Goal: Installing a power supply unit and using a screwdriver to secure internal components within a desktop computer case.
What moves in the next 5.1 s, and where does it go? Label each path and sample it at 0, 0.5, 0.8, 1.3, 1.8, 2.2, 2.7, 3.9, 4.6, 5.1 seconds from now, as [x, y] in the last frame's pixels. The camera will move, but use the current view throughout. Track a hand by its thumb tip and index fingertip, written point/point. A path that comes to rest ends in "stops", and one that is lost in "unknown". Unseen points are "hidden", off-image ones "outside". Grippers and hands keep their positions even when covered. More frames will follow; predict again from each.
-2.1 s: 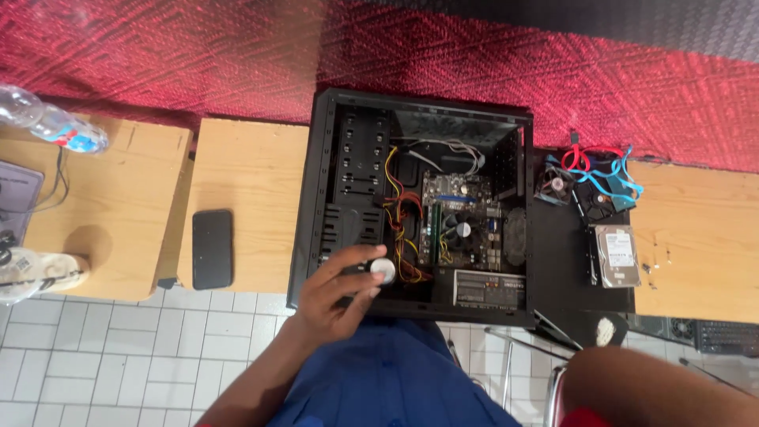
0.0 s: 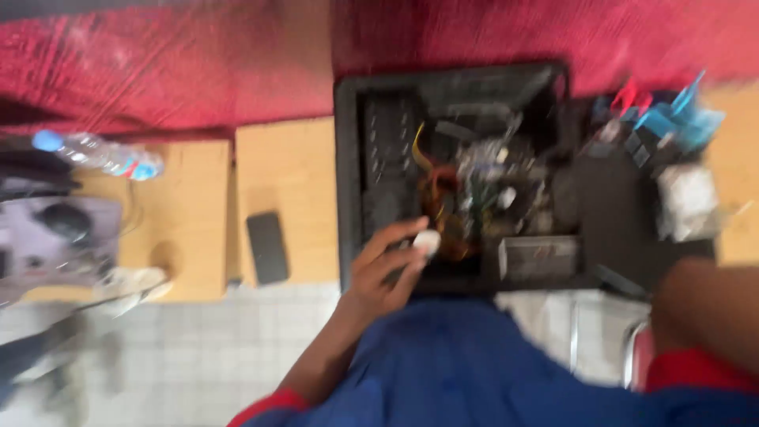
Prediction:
left hand: [424, 262]/[428, 251] [414, 261]/[421, 252] [422, 260]/[429, 248] [418, 256]/[425, 244] [358, 232]/[356, 216] [367, 218]/[351, 185] stops

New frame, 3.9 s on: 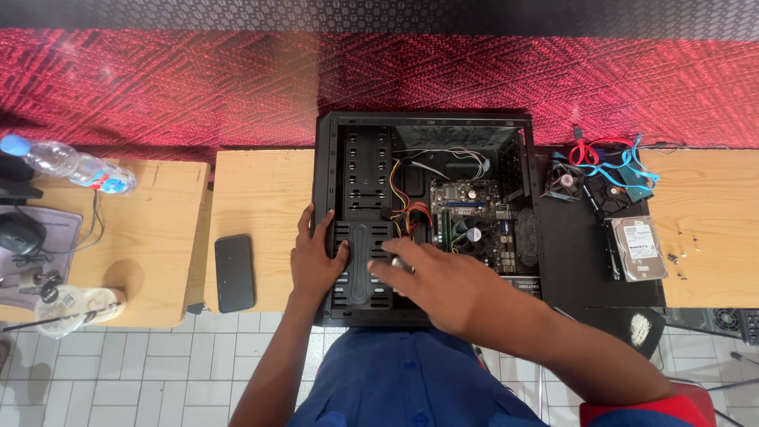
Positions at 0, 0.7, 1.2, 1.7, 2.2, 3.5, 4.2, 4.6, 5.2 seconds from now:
black screwdriver with white end cap: [400, 263] [399, 259] [393, 276] [398, 271] [389, 276] [401, 271] [394, 284] [393, 272] [392, 276]
right hand: [407, 284]/[381, 267] [410, 277]/[375, 263] [382, 301]/[385, 263] [425, 287]/[387, 277] [440, 291]/[381, 281] [436, 287]/[391, 280] [392, 301]/[383, 272] [407, 289]/[368, 277] [415, 289]/[366, 279]

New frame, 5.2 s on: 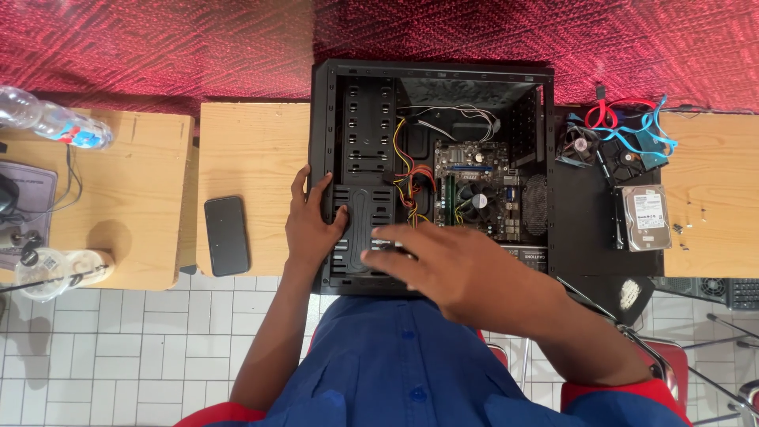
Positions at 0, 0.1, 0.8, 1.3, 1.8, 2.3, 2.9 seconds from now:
black screwdriver with white end cap: [400, 251] [398, 256] [398, 255] [391, 256] [390, 280] [389, 265] [391, 249]
right hand: [424, 265]/[371, 254] [428, 267]/[379, 264] [388, 262]/[392, 235] [373, 266]/[386, 238] [405, 288]/[368, 282] [390, 278]/[374, 253] [378, 271]/[386, 233]

